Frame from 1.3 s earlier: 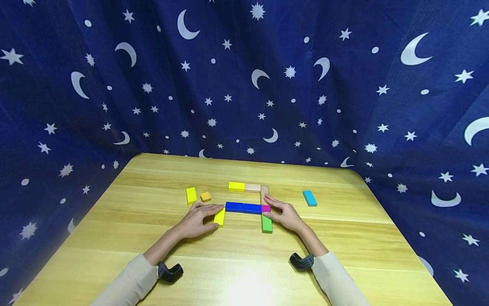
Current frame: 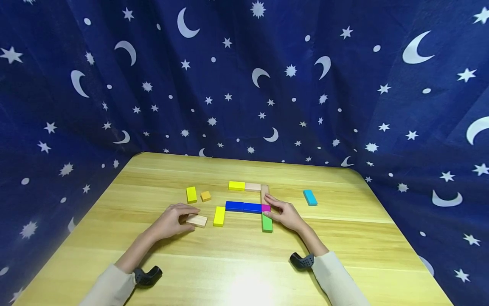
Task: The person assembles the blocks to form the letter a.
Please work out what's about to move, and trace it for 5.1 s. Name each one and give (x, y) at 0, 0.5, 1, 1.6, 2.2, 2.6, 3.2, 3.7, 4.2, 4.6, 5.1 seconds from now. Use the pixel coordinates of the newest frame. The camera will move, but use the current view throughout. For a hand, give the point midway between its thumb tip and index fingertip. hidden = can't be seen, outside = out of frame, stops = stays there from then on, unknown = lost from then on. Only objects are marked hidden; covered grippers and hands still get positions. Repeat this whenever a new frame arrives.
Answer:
plain wooden block: (197, 220) (202, 227) (200, 223) (217, 246) (227, 236) (227, 233) stops
left hand: (201, 222) (200, 231) (201, 229) (216, 247) (228, 237) (229, 235) (229, 234) (221, 215) (221, 215) (221, 216) (207, 196)

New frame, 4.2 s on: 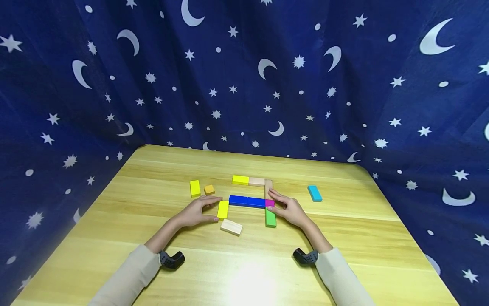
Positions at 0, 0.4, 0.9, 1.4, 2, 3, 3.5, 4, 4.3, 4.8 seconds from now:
yellow rectangular block: (195, 188) (195, 188) (195, 188) (195, 188) (195, 188) (204, 210) (203, 217) (208, 219) (235, 226) (256, 228)
left hand: (224, 210) (225, 211) (211, 190) (195, 185) (199, 189) (206, 212) (205, 216) (209, 222) (234, 230) (256, 232)

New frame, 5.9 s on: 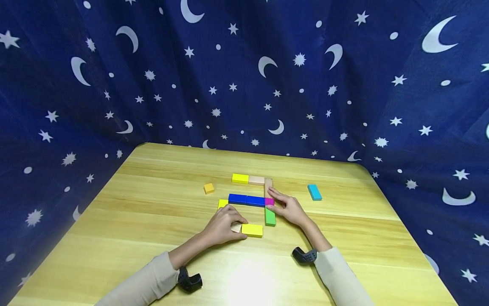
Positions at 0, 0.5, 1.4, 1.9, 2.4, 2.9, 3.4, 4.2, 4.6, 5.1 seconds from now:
small orange square block: (209, 188) (209, 188) (209, 188) (209, 188) (211, 185) (261, 225) (278, 250) stops
left hand: (252, 233) (252, 234) (230, 196) (212, 187) (217, 187) (267, 228) (286, 254) (290, 259) (287, 251) (240, 202)

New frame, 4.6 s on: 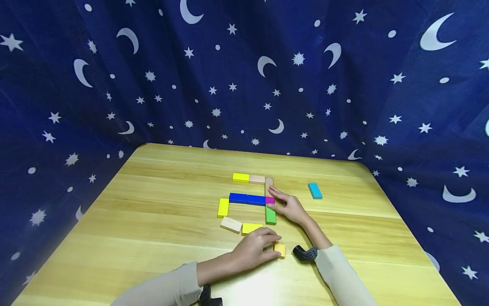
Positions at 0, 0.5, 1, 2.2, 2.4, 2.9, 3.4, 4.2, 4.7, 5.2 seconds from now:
small orange square block: (280, 251) (279, 250) (279, 250) (279, 250) (279, 248) (272, 236) (271, 234) (269, 230) stops
left hand: (287, 249) (240, 201) (233, 208) unknown
right hand: (274, 199) (274, 199) (277, 197) (287, 255) (287, 255) (279, 243) (280, 242) (278, 238) stops

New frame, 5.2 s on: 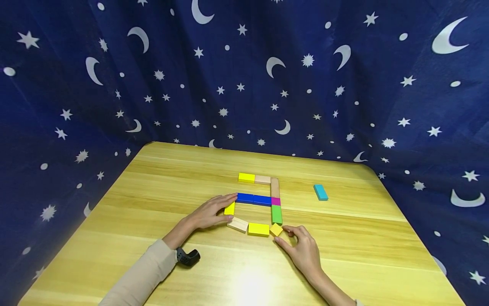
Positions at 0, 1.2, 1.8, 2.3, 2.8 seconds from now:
light blue rectangular block: (321, 192) (320, 193) (302, 217) (294, 229) (293, 229)
right hand: (285, 236) (331, 196) (313, 222) (305, 235) (303, 235)

